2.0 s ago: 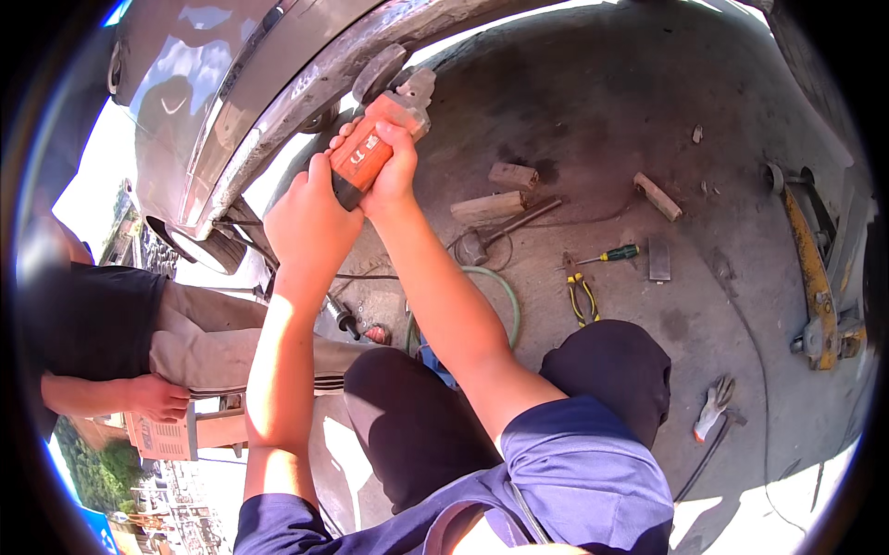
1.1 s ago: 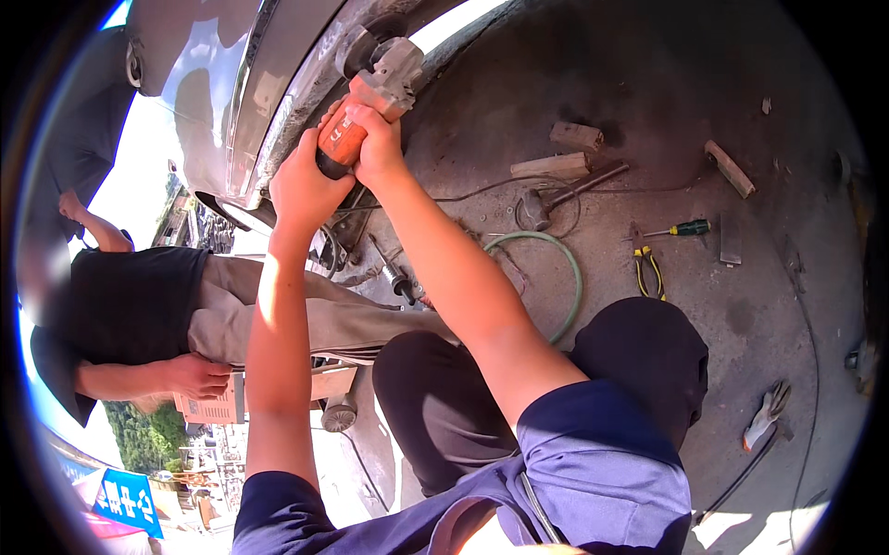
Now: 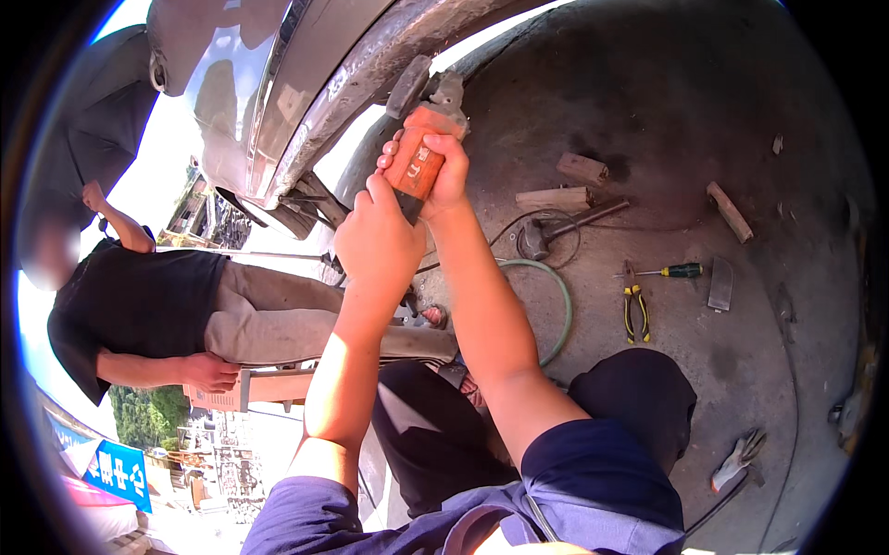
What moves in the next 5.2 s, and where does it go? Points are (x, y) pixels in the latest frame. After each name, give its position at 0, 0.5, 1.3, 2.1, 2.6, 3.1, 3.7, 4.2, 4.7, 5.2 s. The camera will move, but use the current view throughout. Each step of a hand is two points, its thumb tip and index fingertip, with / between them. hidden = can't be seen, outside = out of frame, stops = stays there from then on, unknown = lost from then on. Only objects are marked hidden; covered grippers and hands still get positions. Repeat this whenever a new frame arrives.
orange angle grinder: (428, 130) (441, 119) (425, 173) (447, 146) (428, 137) (447, 135) (410, 142) (458, 125) (415, 138) (461, 111)
left hand: (406, 219)/(380, 193) (410, 209)/(384, 180) (432, 245)/(407, 217) (459, 195)/(437, 170) (437, 180)/(418, 161) (452, 178)/(432, 156) (438, 194)/(421, 173) (454, 182)/(431, 158) (457, 183)/(433, 163) (475, 181)/(450, 156)
right hand: (433, 135)/(406, 126) (443, 125)/(413, 124) (412, 188)/(409, 169) (416, 164)/(417, 138) (399, 161)/(401, 137) (419, 153)/(424, 128) (391, 169)/(398, 142) (426, 146)/(429, 120) (393, 159)/(404, 138) (417, 141)/(422, 124)

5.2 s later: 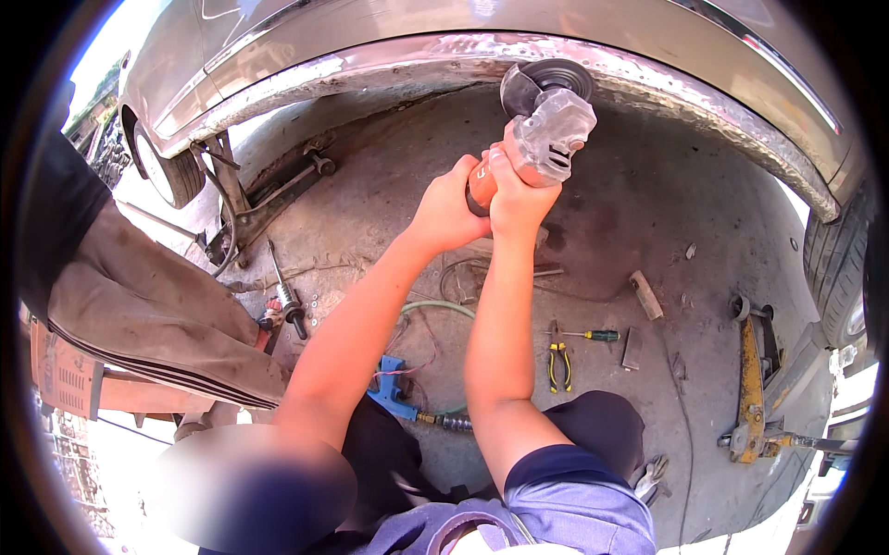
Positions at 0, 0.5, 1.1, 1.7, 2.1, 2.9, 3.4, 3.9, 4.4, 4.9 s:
orange angle grinder: (532, 147) (445, 147) (451, 218) (600, 183) (584, 137) (625, 130) (624, 122) (576, 107) (622, 124) (584, 180)
left hand: (496, 216)/(473, 178) (467, 220)/(443, 177) (469, 303)/(446, 256) (634, 360)/(597, 273) (639, 300)/(601, 239) (710, 280)/(639, 241) (718, 274)/(640, 253) (677, 238)/(612, 227) (671, 272)/(623, 239) (592, 304)/(562, 239)
right hand: (481, 151)/(493, 136) (422, 163)/(454, 141) (425, 239)/(437, 217) (547, 192)/(569, 195) (538, 136)/(559, 152) (575, 112)/(588, 131) (579, 111)/(589, 126) (538, 102)/(555, 120) (586, 122)/(594, 135) (564, 195)/(579, 186)

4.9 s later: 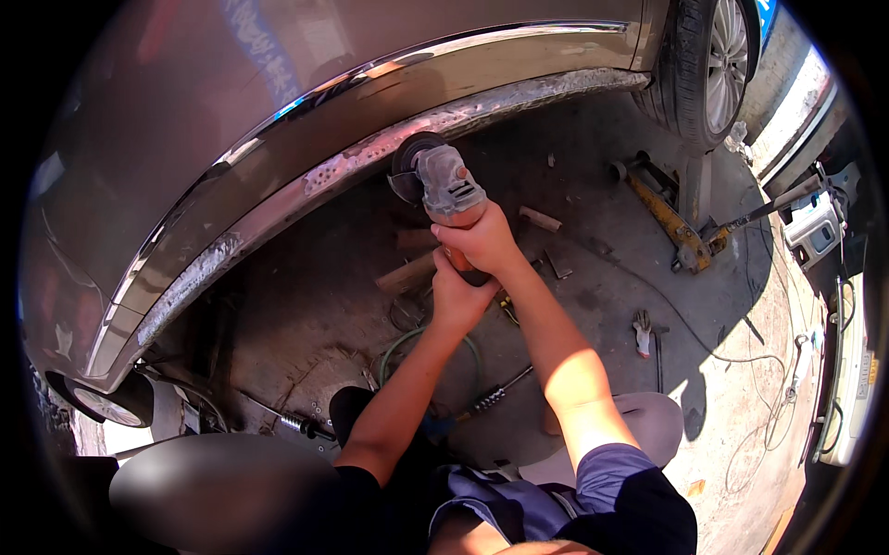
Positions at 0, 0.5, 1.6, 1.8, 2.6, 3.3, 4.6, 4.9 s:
orange angle grinder: (451, 201) (465, 191) (443, 233) (449, 221) (395, 245) (396, 219) (386, 220) (380, 219)
left hand: (509, 273)/(462, 246) (533, 268)/(483, 244) (483, 305)/(439, 276) (475, 293)/(434, 262) (391, 305)/(363, 275) (374, 277)/(351, 251) (372, 272)/(348, 252) (364, 272)/(338, 253)
right hand: (446, 222)/(451, 207) (455, 216)/(464, 206) (423, 265)/(426, 240) (427, 247)/(422, 224) (384, 263)/(384, 237) (387, 231)/(378, 210) (375, 236)/(368, 211) (366, 237)/(361, 209)

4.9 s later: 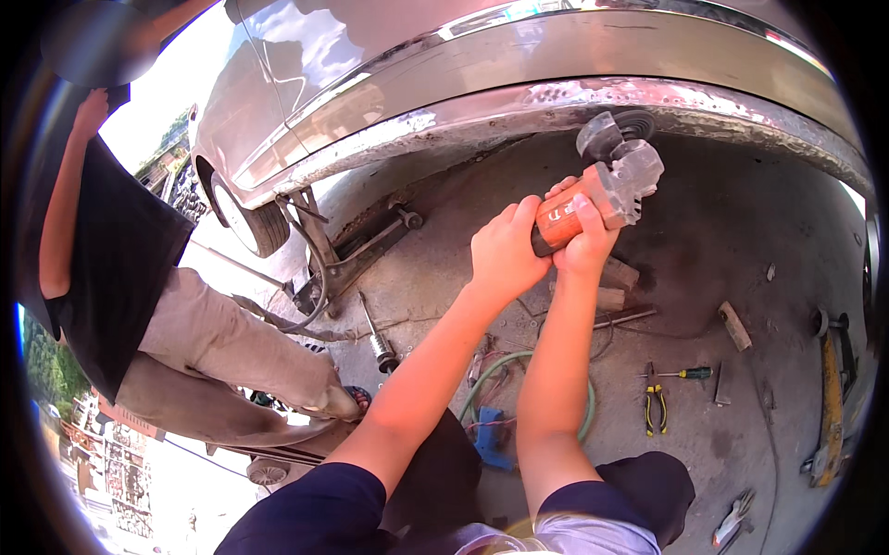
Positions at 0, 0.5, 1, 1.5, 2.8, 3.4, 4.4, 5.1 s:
orange angle grinder: (594, 198) (544, 207) (603, 204) (590, 195) (528, 202) (495, 205) (507, 202) (541, 193)
left hand: (547, 248)/(532, 208) (531, 267)/(507, 224) (551, 258)/(543, 217) (522, 242)/(521, 201) (559, 276)/(531, 242) (532, 268)/(511, 234) (537, 262)/(517, 225) (571, 260)/(544, 216)
right hand: (570, 203)/(581, 173) (536, 212)/(540, 182) (587, 214)/(591, 184) (575, 206)/(573, 177) (506, 222)/(537, 199) (472, 224)/(505, 199) (477, 222)/(507, 198) (519, 209)/(551, 183)

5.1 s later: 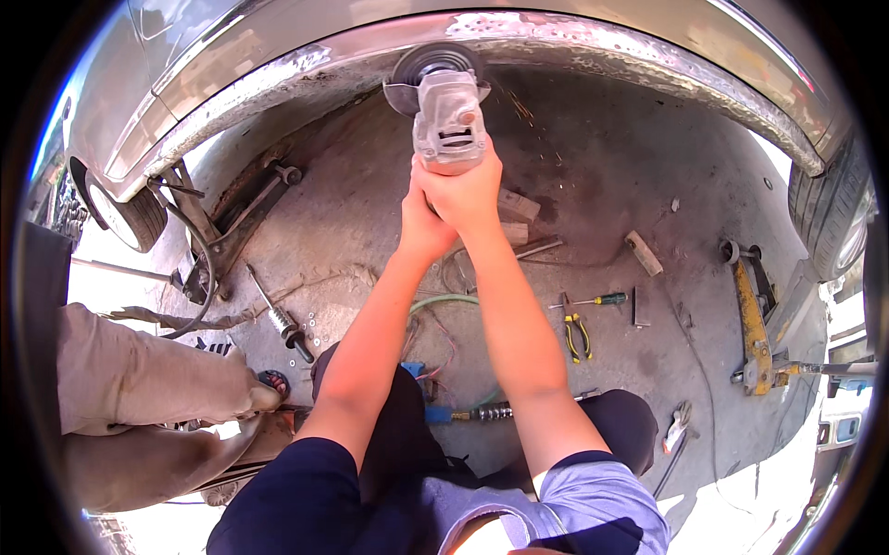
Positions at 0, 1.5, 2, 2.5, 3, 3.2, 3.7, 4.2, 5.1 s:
orange angle grinder: (447, 133) (418, 133) (489, 129) (488, 148) (416, 144) (403, 138) (340, 153) (424, 144) (407, 154)
left hand: (481, 201)/(447, 157) (383, 184)/(363, 148) (407, 169)/(408, 132) (392, 192)/(404, 145) (336, 214)/(339, 158) (329, 210)/(330, 156) (286, 219)/(276, 170) (402, 211)/(379, 180) (427, 199)/(403, 170)
right hand: (426, 153)/(459, 122) (383, 160)/(399, 120) (464, 140)/(461, 108) (481, 157)/(464, 123) (417, 152)/(394, 127) (416, 142)/(387, 121) (341, 160)/(323, 136) (390, 165)/(397, 135) (380, 174)/(406, 139)

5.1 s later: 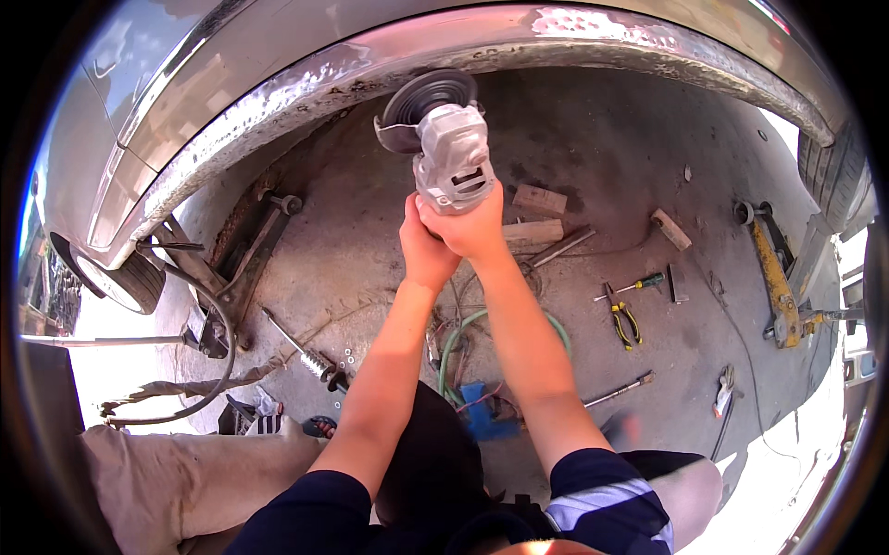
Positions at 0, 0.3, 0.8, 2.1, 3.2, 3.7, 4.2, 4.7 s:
orange angle grinder: (449, 169) (504, 152) (492, 150) (482, 142) (444, 161) (624, 239) (450, 220) (430, 235)
left hand: (475, 216)/(442, 186) (488, 211)/(464, 175) (488, 204)/(457, 175) (472, 200)/(444, 173) (458, 213)/(431, 192) (530, 279)/(519, 236) (496, 293)/(442, 256) (495, 292)/(452, 256)
right hand: (428, 198)/(449, 153) (476, 177)/(489, 139) (442, 181)/(455, 146) (431, 174)/(438, 139) (405, 195)/(428, 160) (595, 256)/(591, 196) (414, 281)/(440, 215) (408, 307)/(424, 237)

